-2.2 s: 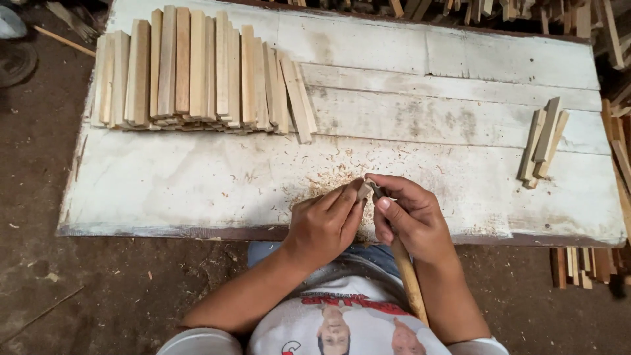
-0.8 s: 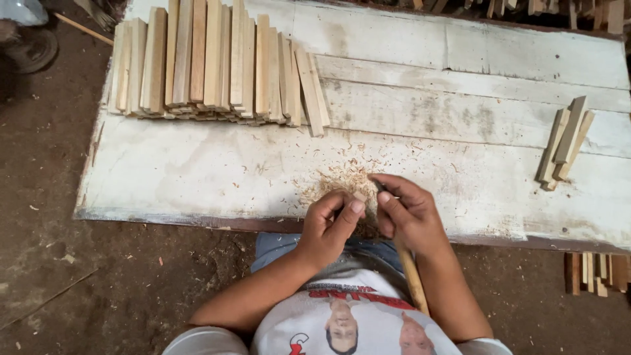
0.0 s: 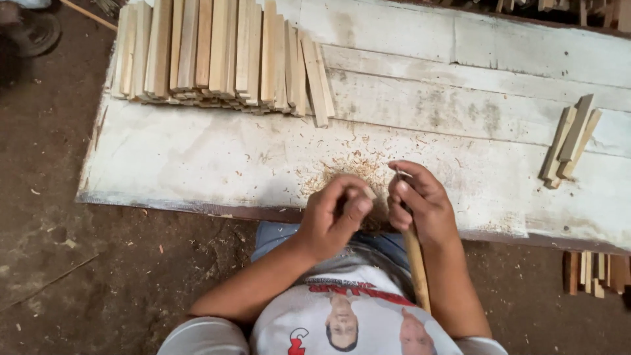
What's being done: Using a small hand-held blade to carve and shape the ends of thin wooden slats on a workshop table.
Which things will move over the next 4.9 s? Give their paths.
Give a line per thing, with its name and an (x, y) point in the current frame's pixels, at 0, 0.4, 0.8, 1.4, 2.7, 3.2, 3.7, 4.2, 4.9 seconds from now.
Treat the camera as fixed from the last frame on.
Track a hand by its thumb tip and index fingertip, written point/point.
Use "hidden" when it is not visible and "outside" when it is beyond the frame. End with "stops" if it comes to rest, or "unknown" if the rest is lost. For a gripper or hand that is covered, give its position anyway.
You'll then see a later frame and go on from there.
carving knife with long wooden handle: (413, 247) (393, 259) (394, 256) (395, 258) (398, 252) (422, 250) (416, 245) (403, 246) (362, 249)
brownish wooden slat: (359, 199) (355, 195) (354, 199) (349, 194) (333, 187) (340, 234) (375, 181) (364, 184) (313, 196)
left hand: (365, 200)/(369, 196) (354, 192)/(357, 192) (352, 188)/(358, 195) (341, 186)/(352, 190) (279, 154)/(327, 174) (343, 219)/(358, 212) (384, 180)/(392, 169) (370, 185)/(369, 163) (321, 196)/(315, 197)
right hand: (402, 186)/(395, 166) (372, 213)/(363, 182) (374, 206)/(366, 186) (371, 208)/(360, 181) (376, 200)/(363, 187) (382, 209)/(381, 175) (400, 195)/(392, 167) (381, 192)/(374, 172) (334, 206)/(322, 182)

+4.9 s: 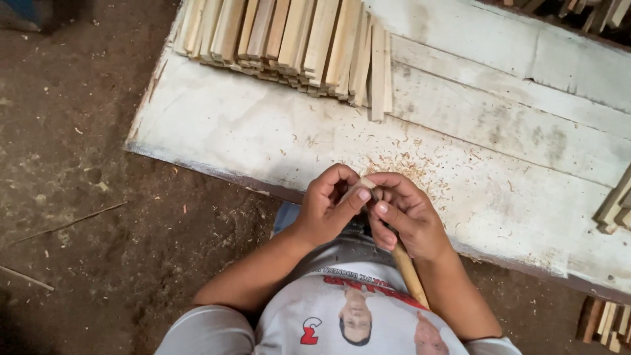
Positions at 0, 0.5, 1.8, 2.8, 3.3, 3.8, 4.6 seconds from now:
carving knife with long wooden handle: (400, 254) (401, 251) (411, 253) (406, 258) (419, 246) (436, 118) (470, 177)
brownish wooden slat: (357, 190) (356, 190) (367, 193) (368, 193) (387, 189) (383, 61) (364, 63)
left hand: (366, 192)/(358, 191) (366, 186)/(359, 189) (357, 191)/(374, 186) (356, 183)/(370, 192) (379, 180)/(385, 185) (386, 107)/(370, 93) (413, 117)/(398, 105)
right hand: (378, 205)/(370, 178) (382, 199)/(374, 177) (399, 198)/(391, 173) (386, 208)/(376, 179) (385, 198)/(392, 157) (391, 31)/(400, 7) (437, 80)/(443, 59)

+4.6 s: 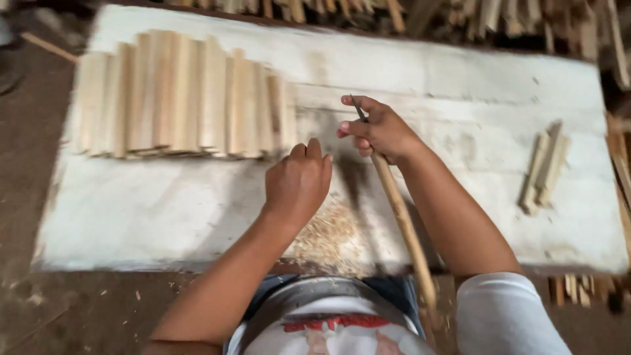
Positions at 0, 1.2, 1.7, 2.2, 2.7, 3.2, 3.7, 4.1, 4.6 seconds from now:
carving knife with long wooden handle: (398, 205) (507, 303) (464, 303) (396, 312) (392, 320) (389, 328) (379, 324) (381, 322) (400, 306)
pale wooden slat: (547, 158) (517, 150) (408, 212) (347, 239) (346, 254) (329, 256) (328, 258) (328, 259) (333, 267)
left hand: (329, 163)/(312, 156) (527, 139)/(518, 142) (427, 195)/(430, 189) (353, 239)/(358, 213) (350, 256)/(351, 230) (338, 249)/(339, 251) (336, 252)/(330, 257) (339, 255)/(330, 258) (337, 264)/(342, 261)
right hand: (342, 125)/(344, 102) (537, 241)/(521, 217) (478, 233)/(464, 208) (373, 245)/(365, 217) (367, 257)/(359, 232) (366, 269)/(352, 233) (351, 270)/(340, 244) (357, 271)/(342, 237) (387, 239)/(378, 217)

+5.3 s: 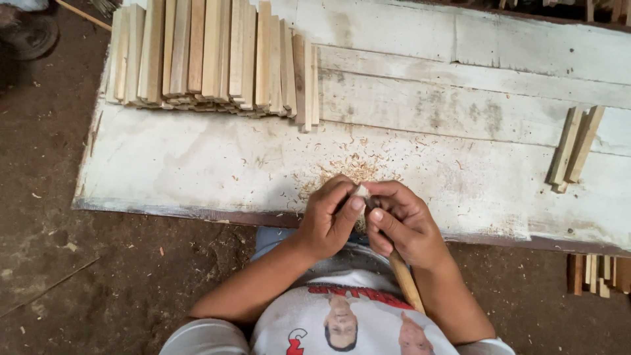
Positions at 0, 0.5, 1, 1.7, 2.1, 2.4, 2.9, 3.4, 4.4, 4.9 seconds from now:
carving knife with long wooden handle: (396, 262) (399, 258) (397, 263) (413, 249) (399, 251) (415, 251) (399, 259) (394, 264) (395, 262) (399, 261)
pale wooden slat: (357, 198) (358, 196) (353, 195) (324, 196) (324, 203) (346, 248) (358, 196) (357, 198) (348, 203) (355, 200)
left hand: (357, 196)/(361, 207) (357, 191)/(362, 205) (348, 188)/(359, 195) (312, 188)/(336, 213) (270, 184)/(306, 199) (351, 245)/(367, 206) (365, 197)/(369, 172) (362, 204)/(361, 182) (359, 202)/(355, 195) (359, 197)/(353, 187)
right hand: (373, 213)/(366, 190) (376, 207)/(367, 185) (374, 214)/(363, 184) (404, 188)/(399, 167) (367, 198)/(363, 181) (384, 199)/(384, 174) (381, 207)/(375, 181) (372, 217)/(366, 185) (374, 216)/(364, 193) (381, 213)/(372, 185)

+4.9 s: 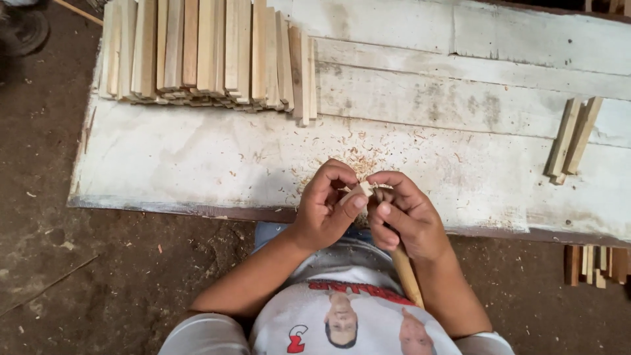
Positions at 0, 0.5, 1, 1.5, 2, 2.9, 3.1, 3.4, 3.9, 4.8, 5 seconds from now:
carving knife with long wooden handle: (399, 256) (396, 256) (402, 251) (401, 251) (400, 255) (401, 257) (398, 250) (406, 247) (421, 219) (356, 109) (416, 145)
pale wooden slat: (355, 195) (360, 193) (362, 195) (361, 190) (357, 187) (358, 189) (360, 199) (357, 188) (367, 184) (311, 75) (308, 79)
left hand: (359, 192)/(353, 182) (362, 194)/(360, 185) (364, 198)/(360, 187) (363, 190)/(361, 184) (350, 183)/(361, 184) (355, 183)/(363, 188) (355, 192)/(364, 199) (345, 180)/(362, 191) (344, 224)/(351, 204) (310, 114)/(296, 129) (337, 131)/(320, 138)
right hand: (381, 208)/(372, 180) (376, 213)/(371, 184) (379, 213)/(371, 182) (380, 200)/(373, 179) (380, 205)/(371, 173) (383, 207)/(374, 175) (378, 200)/(369, 180) (392, 193)/(382, 164) (393, 153)/(398, 127) (301, 29)/(311, 11) (362, 55)/(363, 31)

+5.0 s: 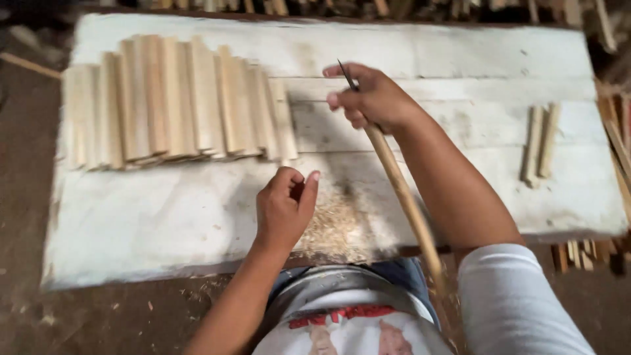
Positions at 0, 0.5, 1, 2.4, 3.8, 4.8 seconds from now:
carving knife with long wooden handle: (397, 179) (523, 293) (527, 292) (398, 308) (393, 305) (405, 300)
tan wooden slat: (550, 140) (558, 137) (504, 148) (345, 224) (341, 233) (338, 226)
yellowish wooden slat: (533, 143) (542, 142) (495, 156) (504, 179) stops
pale wooden slat with reddish edge: (540, 153) (551, 152) (501, 164) (519, 192) stops
left hand: (317, 178)/(301, 186) (570, 149)/(548, 124) (517, 146)/(508, 126) (346, 230)/(346, 206) (345, 241)/(346, 243) (325, 235)/(348, 219)
right hand: (331, 100)/(328, 74) (547, 228)/(537, 202) (543, 230)/(535, 204) (364, 250)/(353, 215) (361, 255)/(348, 232) (380, 246)/(368, 207)

